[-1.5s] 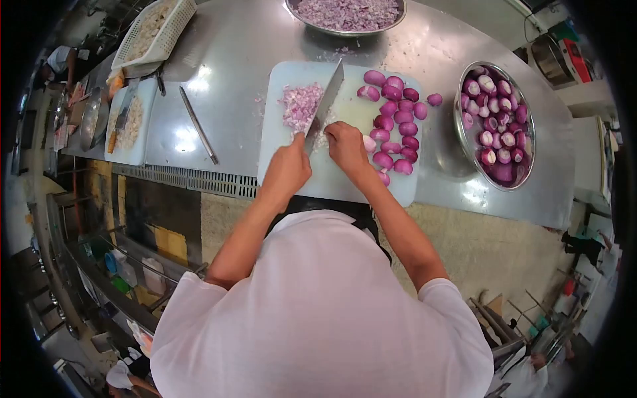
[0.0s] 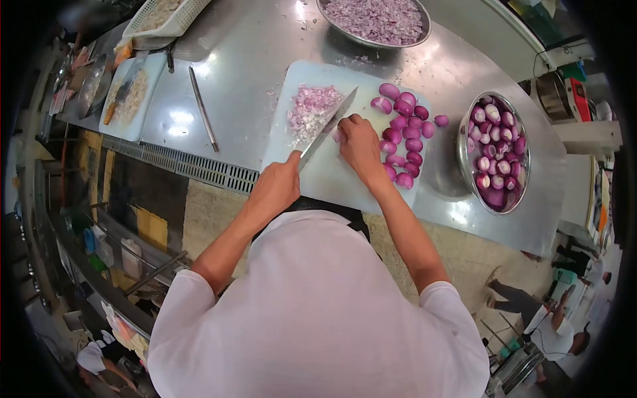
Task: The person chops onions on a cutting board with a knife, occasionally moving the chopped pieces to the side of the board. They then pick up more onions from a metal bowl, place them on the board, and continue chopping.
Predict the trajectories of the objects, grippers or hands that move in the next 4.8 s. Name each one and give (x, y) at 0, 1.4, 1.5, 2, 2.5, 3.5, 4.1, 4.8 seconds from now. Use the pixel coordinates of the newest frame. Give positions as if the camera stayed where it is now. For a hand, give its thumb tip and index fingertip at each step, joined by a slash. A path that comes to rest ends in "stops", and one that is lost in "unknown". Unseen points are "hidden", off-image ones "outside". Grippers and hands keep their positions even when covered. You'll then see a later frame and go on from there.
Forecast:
cleaver with wooden handle: (326, 129) (332, 147) (330, 146) (336, 147) (328, 137) (323, 139) (330, 149) (331, 153)
pale peeled onion half: (339, 135) (346, 142) (345, 141) (347, 140) (342, 135) (344, 138) (349, 140) (352, 143)
left hand: (294, 172)/(295, 159) (287, 181)/(293, 168) (287, 182)/(293, 170) (289, 183)/(297, 170) (286, 176)/(293, 157) (285, 178)/(289, 167) (288, 186)/(295, 172) (289, 187)/(293, 177)
right hand: (348, 130)/(343, 125) (353, 143)/(352, 138) (355, 143)/(354, 139) (355, 141)/(355, 136) (352, 137)/(350, 133) (355, 138)/(353, 134) (354, 142)/(352, 139) (357, 145)/(356, 142)

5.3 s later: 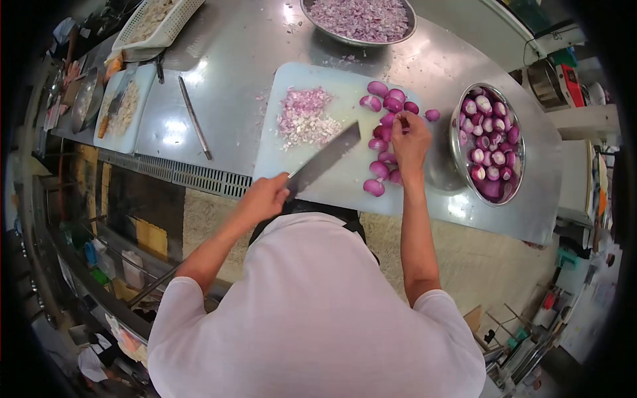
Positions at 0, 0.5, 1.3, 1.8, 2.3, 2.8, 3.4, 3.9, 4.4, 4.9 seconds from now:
cleaver with wooden handle: (320, 163) (310, 140) (316, 139) (322, 137) (324, 138) (326, 139) (326, 143) (323, 139) (324, 143) (316, 137)
purple peeled onion half: (371, 102) (369, 103) (334, 127) stops
left hand: (285, 188)/(283, 182) (286, 172)/(283, 162) (289, 173)/(286, 165) (283, 179)/(285, 171) (281, 179)/(285, 167) (281, 179)/(284, 167) (283, 179)/(288, 168) (284, 177)/(287, 165) (286, 180)/(290, 167) (279, 177)/(282, 163)
right hand: (398, 117)/(399, 111) (371, 104)/(369, 93) (341, 128)/(337, 122) (342, 131)/(342, 126) (344, 133)/(344, 129) stops

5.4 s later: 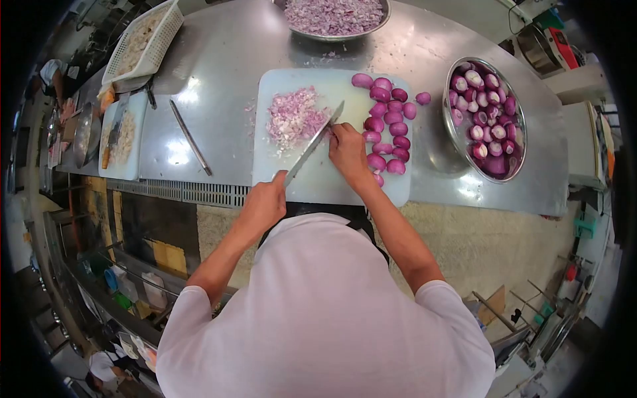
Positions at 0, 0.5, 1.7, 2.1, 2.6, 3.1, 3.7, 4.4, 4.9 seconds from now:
purple peeled onion half: (371, 136) (371, 136) (328, 132) (331, 134) (332, 136) (332, 137) (335, 140) (333, 137) (333, 131)

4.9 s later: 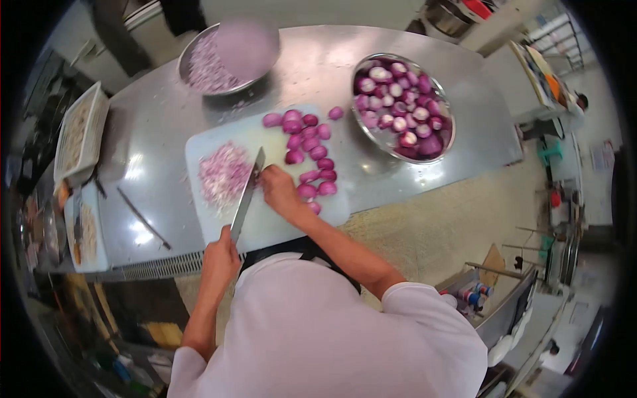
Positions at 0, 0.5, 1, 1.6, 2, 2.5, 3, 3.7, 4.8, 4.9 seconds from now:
cleaver with wooden handle: (247, 196) (241, 197) (247, 200) (249, 201) (250, 201) (234, 191) (224, 188) (238, 183) (243, 175) (244, 173)
purple peeled onion half: (273, 119) (273, 119) (273, 119) (273, 119) (273, 119) (273, 119) (257, 174) (252, 181) stops
left hand: (231, 244)/(230, 225) (228, 242)/(227, 225) (231, 245)/(230, 228) (233, 246)/(234, 234) (234, 244)/(234, 233) (226, 234)/(222, 230) (222, 232)/(217, 222) (234, 224)/(228, 212) (242, 216)/(234, 202) (243, 215)/(236, 204)
right hand: (269, 180)/(265, 178) (267, 185)/(260, 179) (266, 182)/(263, 178) (269, 181)/(267, 179) (302, 154)/(300, 151) (282, 123)/(278, 117) (257, 169)/(251, 165) (261, 178)/(249, 172) (261, 192)/(255, 180) (259, 193)/(255, 179)

